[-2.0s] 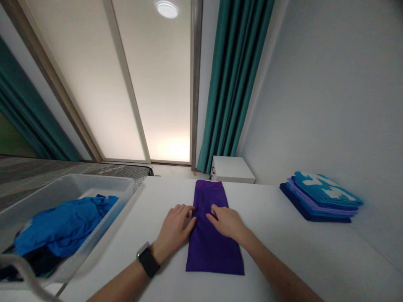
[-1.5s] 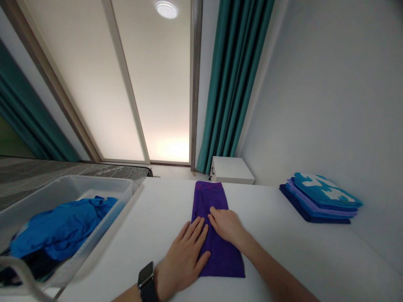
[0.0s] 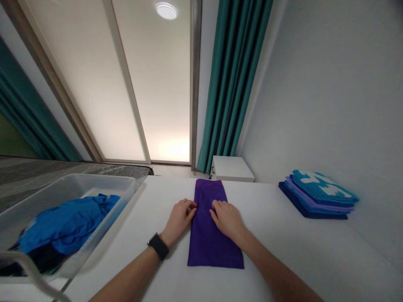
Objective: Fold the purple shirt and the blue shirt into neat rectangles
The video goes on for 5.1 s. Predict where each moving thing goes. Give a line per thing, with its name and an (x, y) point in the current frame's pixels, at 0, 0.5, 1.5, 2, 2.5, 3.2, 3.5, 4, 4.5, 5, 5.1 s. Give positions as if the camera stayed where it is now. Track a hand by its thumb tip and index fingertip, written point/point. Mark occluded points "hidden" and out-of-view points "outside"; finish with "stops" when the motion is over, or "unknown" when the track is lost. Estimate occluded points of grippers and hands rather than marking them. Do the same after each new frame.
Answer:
purple shirt: (213, 222) (212, 221) (213, 234) stops
left hand: (194, 207)/(197, 208) (215, 242)/(216, 219) (196, 219)/(205, 211) (198, 222)/(205, 210) (196, 216)/(201, 206) (195, 219)/(195, 222) (196, 218)/(200, 217) (209, 261)/(211, 231) (208, 296)/(209, 290) (210, 299)/(209, 289) (210, 300)/(208, 289)
right hand: (213, 209)/(214, 209) (216, 240)/(213, 219) (226, 233)/(221, 218) (215, 224)/(215, 225) (217, 223)/(217, 226) (225, 220)/(223, 220) (228, 219)/(222, 214) (209, 250)/(207, 228) (222, 272)/(217, 271) (221, 284)/(223, 288) (222, 280)/(222, 287)

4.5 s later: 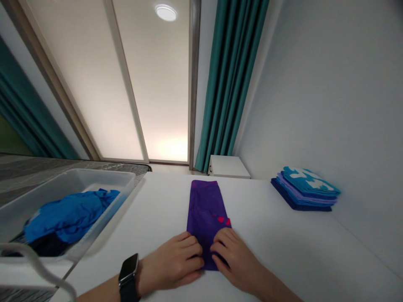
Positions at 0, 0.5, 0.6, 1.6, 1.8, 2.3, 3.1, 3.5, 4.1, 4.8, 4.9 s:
left hand: (201, 273)/(202, 269) (203, 277)/(203, 269) (203, 278)/(202, 270) (188, 251)/(200, 238) (192, 242)/(195, 242) (190, 221)/(190, 213) (200, 196)/(199, 202) (197, 193)/(195, 201) (196, 195)/(195, 200) (216, 211)/(216, 198) (218, 216)/(216, 200)
right hand: (215, 255)/(211, 255) (214, 266)/(215, 269) (215, 263)/(215, 268) (217, 249)/(217, 251) (216, 224)/(218, 228) (206, 197)/(207, 197) (207, 199)/(207, 203) (208, 195)/(210, 200) (208, 195)/(209, 198) (213, 192)/(213, 195) (213, 191)/(213, 195)

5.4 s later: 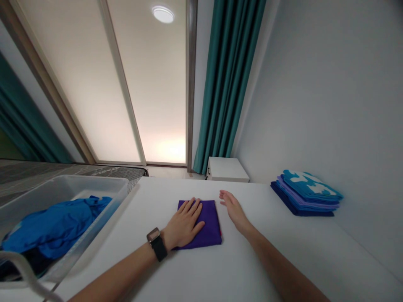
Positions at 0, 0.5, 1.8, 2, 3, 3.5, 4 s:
left hand: (204, 223)/(203, 206) (223, 232)/(216, 209) (168, 200)/(174, 194) (169, 199)/(174, 194) (174, 199)/(174, 206) stops
right hand: (225, 195)/(218, 192) (232, 204)/(221, 198) unknown

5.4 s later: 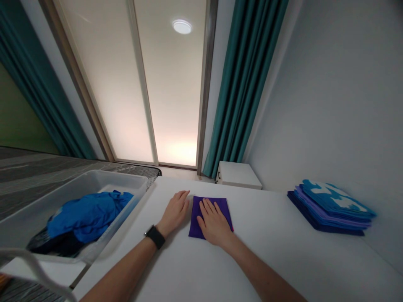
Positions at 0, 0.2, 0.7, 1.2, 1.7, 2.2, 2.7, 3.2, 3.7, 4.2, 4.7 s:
left hand: (188, 200)/(192, 192) (200, 212)/(203, 199) (205, 218)/(205, 203) (220, 219)/(219, 203) (229, 225)/(228, 208) (203, 214)/(206, 200) (198, 208)/(200, 198) (187, 202)/(193, 198) (185, 201)/(190, 197) (184, 199)/(190, 191) (191, 199)/(197, 188)
right hand: (198, 216)/(200, 203) (206, 213)/(207, 200) (214, 209)/(217, 198) (231, 210)/(230, 200) (237, 229)/(229, 210) (236, 227)/(227, 210) (230, 224)/(227, 211) (228, 205)/(222, 198) (200, 196)/(197, 197) (202, 199)/(199, 199) (203, 198)/(200, 198)

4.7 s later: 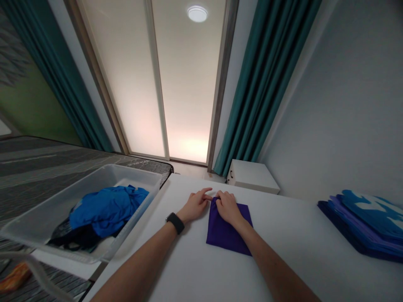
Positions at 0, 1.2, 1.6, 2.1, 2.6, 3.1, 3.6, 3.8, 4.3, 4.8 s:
left hand: (206, 201)/(213, 190) (214, 198)/(215, 201) (213, 198)/(214, 202) (213, 197)/(213, 202) (211, 195)/(211, 201) (212, 197)/(211, 202) (225, 204)/(226, 197) (231, 216)/(229, 202) (229, 216)/(227, 202) (222, 206)/(225, 197)
right hand: (219, 200)/(215, 200) (218, 198)/(219, 201) (239, 200)/(241, 207) (240, 201)/(241, 205) (240, 199)/(239, 203) (239, 199)/(240, 205) (240, 202)/(233, 197) (234, 205)/(229, 196) (232, 207)/(230, 196) (235, 203)/(232, 195)

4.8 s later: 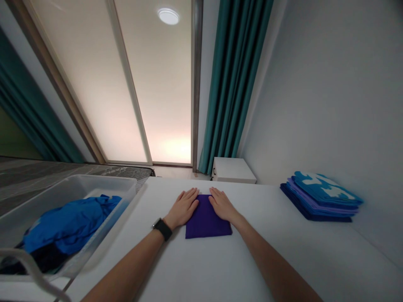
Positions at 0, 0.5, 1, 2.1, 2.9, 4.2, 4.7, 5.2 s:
purple shirt: (207, 216) (207, 215) (207, 214) (207, 212) (231, 223) (281, 192) (285, 221) (301, 224)
left hand: (197, 201)/(201, 192) (214, 236)/(214, 231) (213, 237)/(216, 229) (204, 230)/(212, 228) (232, 224)/(227, 228) (286, 189)/(281, 192) (287, 245)/(292, 238) (269, 195)/(287, 213)
right hand: (211, 197)/(209, 190) (223, 233)/(223, 232) (225, 232)/(223, 235) (222, 230)/(213, 226) (237, 226)/(234, 220) (306, 201)/(287, 205) (296, 216)/(285, 215) (318, 215)/(302, 212)

